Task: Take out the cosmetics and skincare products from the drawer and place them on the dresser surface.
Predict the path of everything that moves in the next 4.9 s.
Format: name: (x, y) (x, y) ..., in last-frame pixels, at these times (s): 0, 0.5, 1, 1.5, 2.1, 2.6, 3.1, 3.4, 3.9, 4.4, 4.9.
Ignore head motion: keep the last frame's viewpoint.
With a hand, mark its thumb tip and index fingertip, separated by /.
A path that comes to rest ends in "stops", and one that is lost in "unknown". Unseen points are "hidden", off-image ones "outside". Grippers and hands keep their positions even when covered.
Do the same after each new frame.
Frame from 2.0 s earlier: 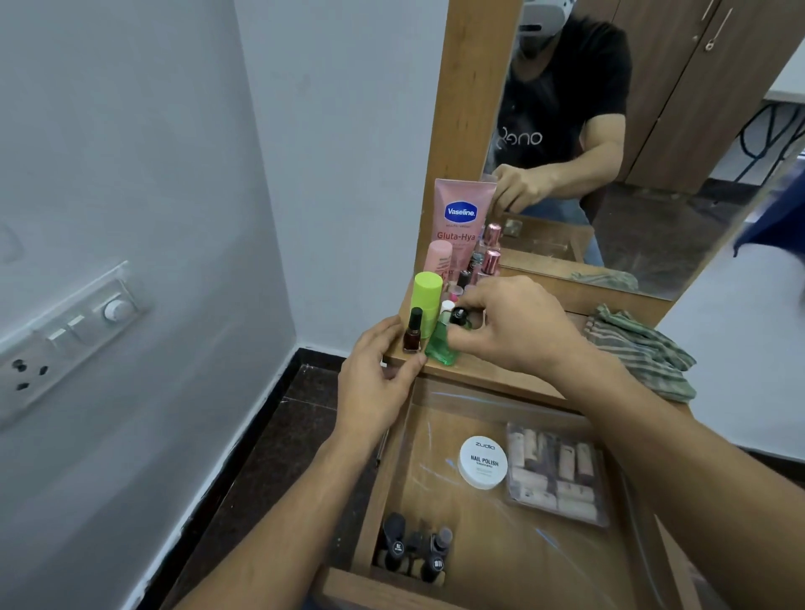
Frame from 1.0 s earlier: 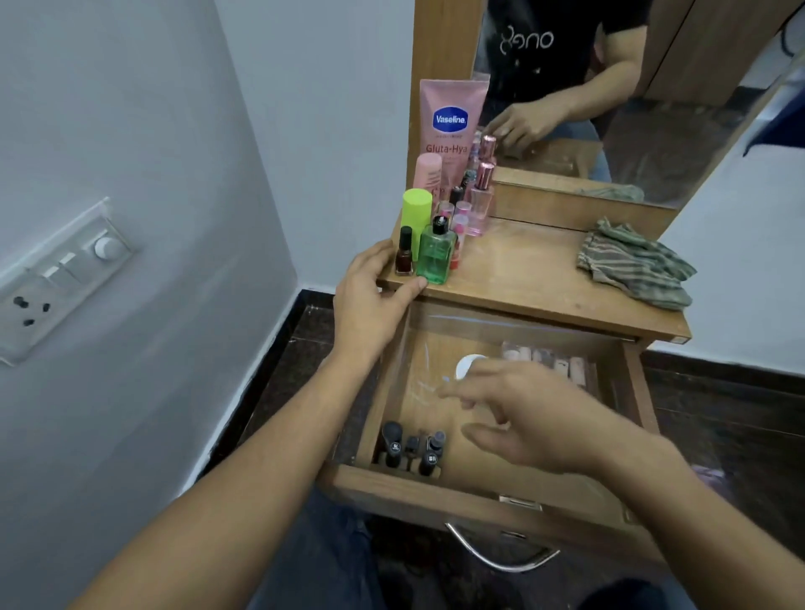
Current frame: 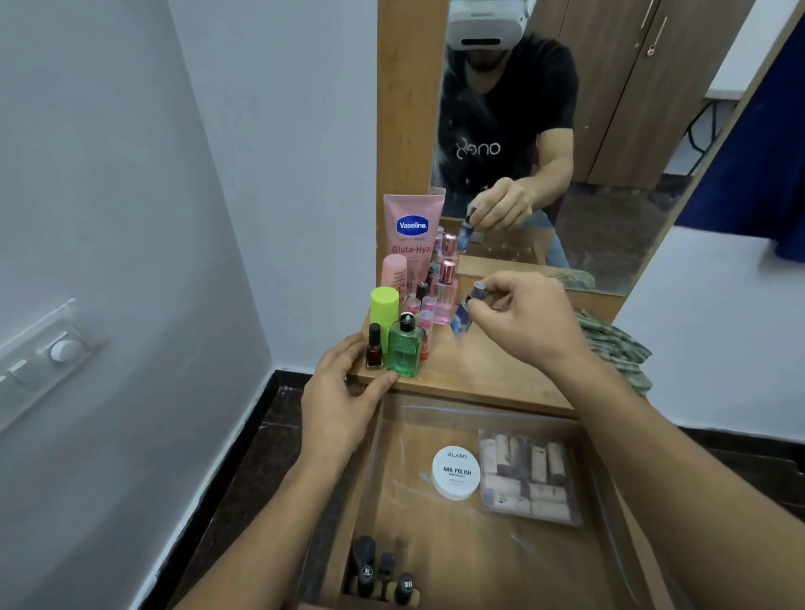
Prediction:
blue nail polish with grey cap: (467, 311) (441, 308) (440, 299) stops
yellow nail polish with black cap: (404, 591) (404, 591) (404, 591) (412, 576) (449, 328) (442, 331) (439, 324) stops
slim pale pink nail polish: (386, 572) (386, 572) (386, 572) (386, 572) (386, 572) (386, 572) (386, 572) (386, 572) (444, 581) (451, 348) (434, 341)
right hand: (474, 304)/(475, 311) (441, 296)/(444, 302) (416, 532)/(422, 531) (405, 575)/(414, 561) (459, 307)/(464, 320) (446, 298)/(460, 317) (443, 285)/(458, 318) (459, 520)/(446, 504) (463, 563)/(462, 552) (459, 342)/(461, 346) (426, 332)/(452, 347)

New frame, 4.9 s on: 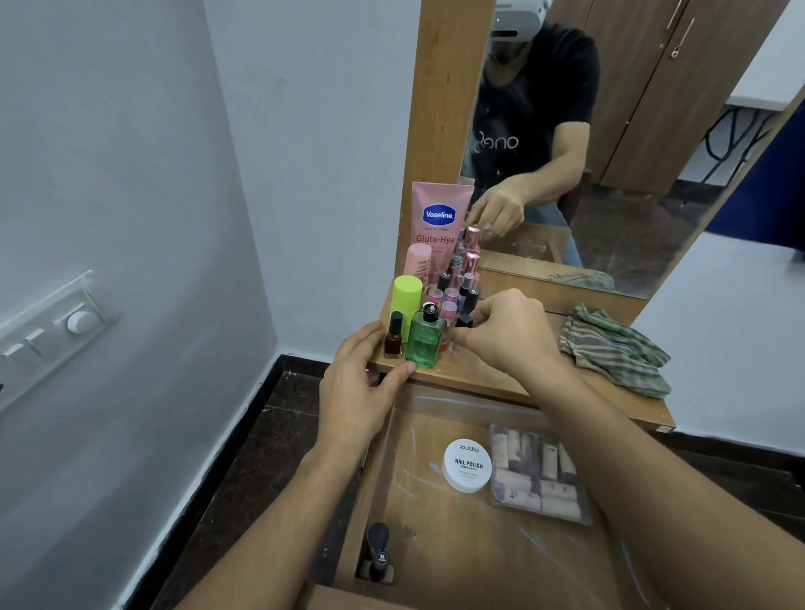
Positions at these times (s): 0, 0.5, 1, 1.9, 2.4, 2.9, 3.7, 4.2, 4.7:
round clear nail polish with dark cap: (377, 537) (377, 537) (370, 546) (457, 404) (453, 350) stops
square beige nail polish: (377, 567) (377, 567) (377, 567) (377, 567) (377, 567) (377, 567) (386, 557) (499, 364) (480, 355)
right hand: (447, 324)/(473, 340) (405, 501)/(426, 499) (378, 531)/(387, 543) (456, 396)/(471, 403) (457, 328)/(470, 348) (463, 359)/(472, 376) (393, 548)/(398, 534) (507, 351)/(511, 362) (486, 338)/(481, 338)

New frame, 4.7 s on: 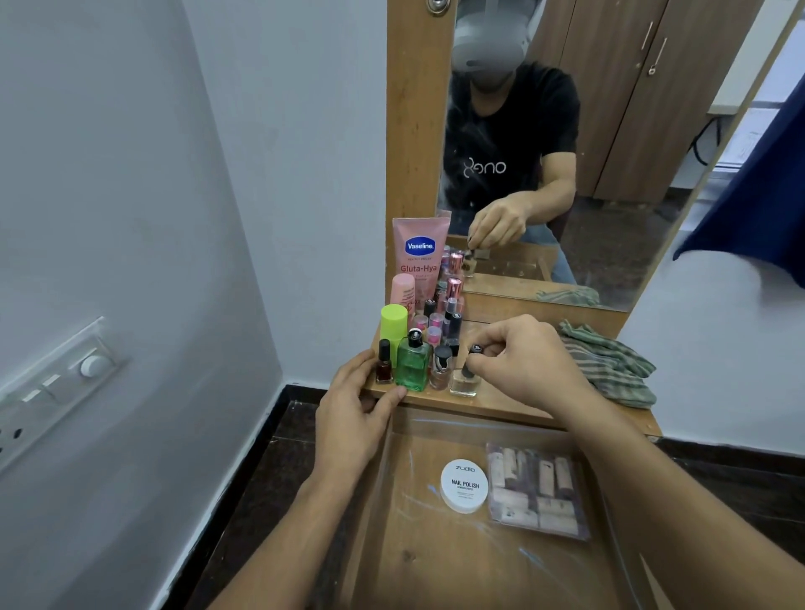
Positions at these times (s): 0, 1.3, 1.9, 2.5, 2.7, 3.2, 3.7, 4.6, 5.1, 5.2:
clear plastic box of tubes: (536, 491) (532, 490) (530, 491) (533, 493) (533, 495) (530, 501) (531, 498) (563, 419) (544, 406) (540, 401)
left hand: (402, 390)/(378, 358) (400, 392)/(378, 359) (417, 457)/(390, 415) (517, 502)/(507, 478) (517, 500)/(501, 478) (505, 478)/(489, 466) (526, 501)/(506, 466) (571, 445)/(556, 399) (560, 446)/(523, 390) (554, 453)/(527, 390)
right hand: (469, 360)/(465, 361) (526, 538)/(530, 494) (530, 556)/(537, 471) (526, 547)/(528, 469) (524, 535)/(530, 478) (547, 527)/(551, 509) (528, 555)/(554, 478) (576, 465)/(587, 396) (557, 434)/(564, 382) (553, 430)/(559, 383)

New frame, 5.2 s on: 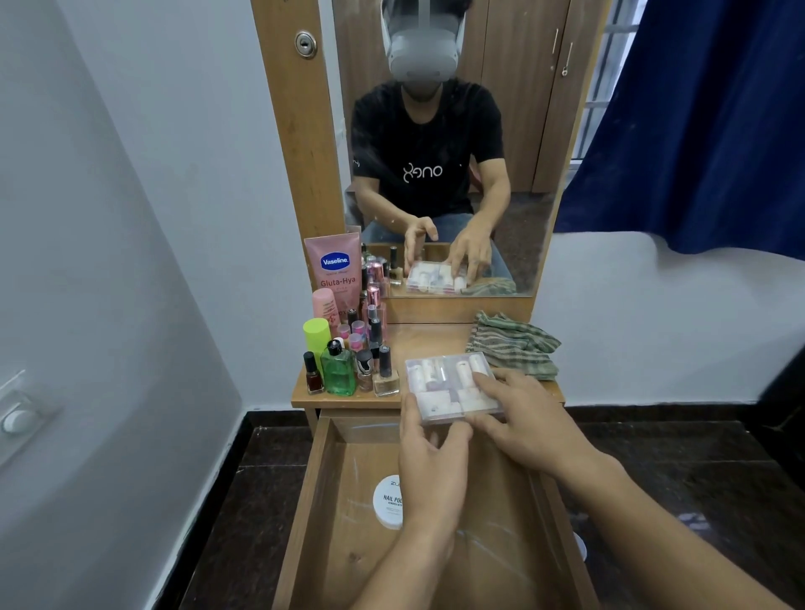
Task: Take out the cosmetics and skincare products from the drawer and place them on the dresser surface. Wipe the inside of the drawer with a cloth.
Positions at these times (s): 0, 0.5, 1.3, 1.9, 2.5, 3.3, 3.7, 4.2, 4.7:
clear plastic box of tubes: (452, 387) (439, 358) (435, 340) stops
round white jar: (392, 501) (392, 501) (378, 504) (394, 505) (444, 400) (435, 380) stops
green striped cloth: (513, 345) (513, 345) (513, 345) (513, 345) (513, 345) (513, 345) (503, 337) (502, 332) (554, 460)
left hand: (463, 431)/(435, 379) (492, 488)/(451, 431) (435, 478)/(417, 456) (377, 497)/(394, 501) (383, 492)/(387, 471) (390, 493)/(399, 474) (406, 492)/(412, 479) (415, 490)/(419, 481) (416, 501)/(419, 486)
right hand: (467, 411)/(473, 369) (446, 380)/(460, 347) (448, 360)/(461, 338) (400, 521)/(400, 485) (434, 416)/(452, 373) (427, 396)/(440, 361) (510, 346)/(516, 320) (506, 345)/(515, 342) (586, 435)/(552, 437)

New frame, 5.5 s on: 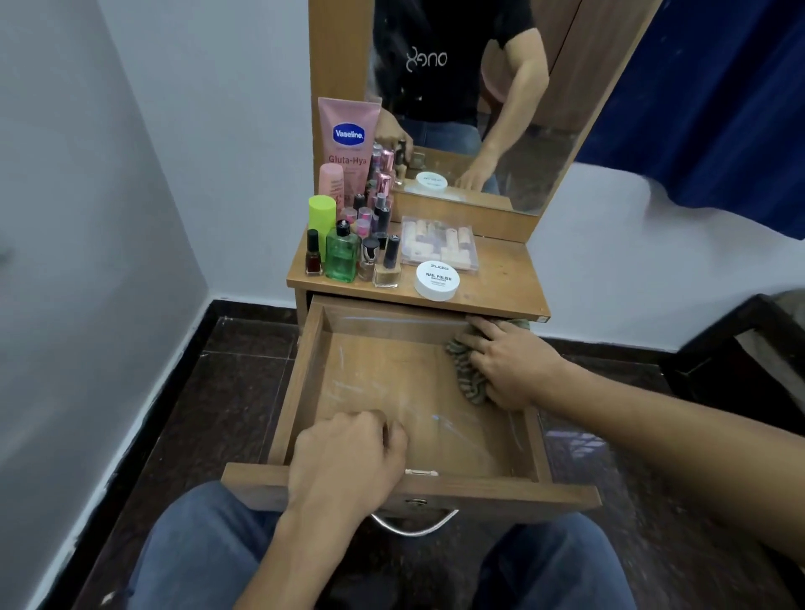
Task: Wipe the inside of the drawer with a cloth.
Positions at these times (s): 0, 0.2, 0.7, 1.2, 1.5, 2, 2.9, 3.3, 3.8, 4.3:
green striped cloth: (475, 362) (480, 361) (484, 356) (490, 367) (492, 387) (489, 458) (481, 469) (452, 460) (354, 457) (333, 424)
left hand: (395, 413)/(379, 446) (391, 413)/(379, 445) (386, 413)/(375, 443) (371, 408)/(366, 446) (370, 408)/(365, 445) (358, 405)/(354, 442) (266, 412)/(286, 434) (267, 414)/(287, 432) (270, 409)/(277, 415) (277, 409)/(274, 430)
right hand: (489, 380)/(477, 347) (487, 388)/(480, 362) (488, 385)/(483, 362) (486, 395)/(492, 377) (492, 418)/(499, 405) (494, 460)/(523, 467) (465, 441)/(480, 463) (441, 445)/(452, 465) (345, 434)/(342, 432) (351, 403)/(321, 404)

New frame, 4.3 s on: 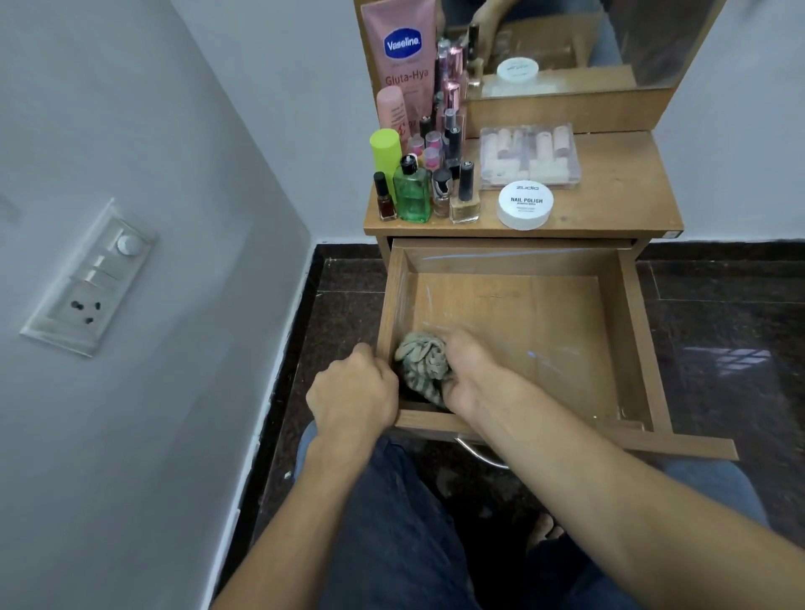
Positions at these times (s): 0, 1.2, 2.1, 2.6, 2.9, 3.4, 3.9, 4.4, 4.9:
green striped cloth: (423, 365) (403, 271) (400, 358) (547, 282) (567, 264) (517, 261) (452, 261) (422, 305) (437, 345)
right hand: (439, 345)/(409, 347) (394, 267)/(392, 265) (393, 335)/(388, 350) (569, 268)/(580, 271) (577, 254)/(601, 266) (502, 248)/(535, 265) (420, 253)/(445, 261) (414, 291)/(401, 288) (422, 343)/(411, 350)

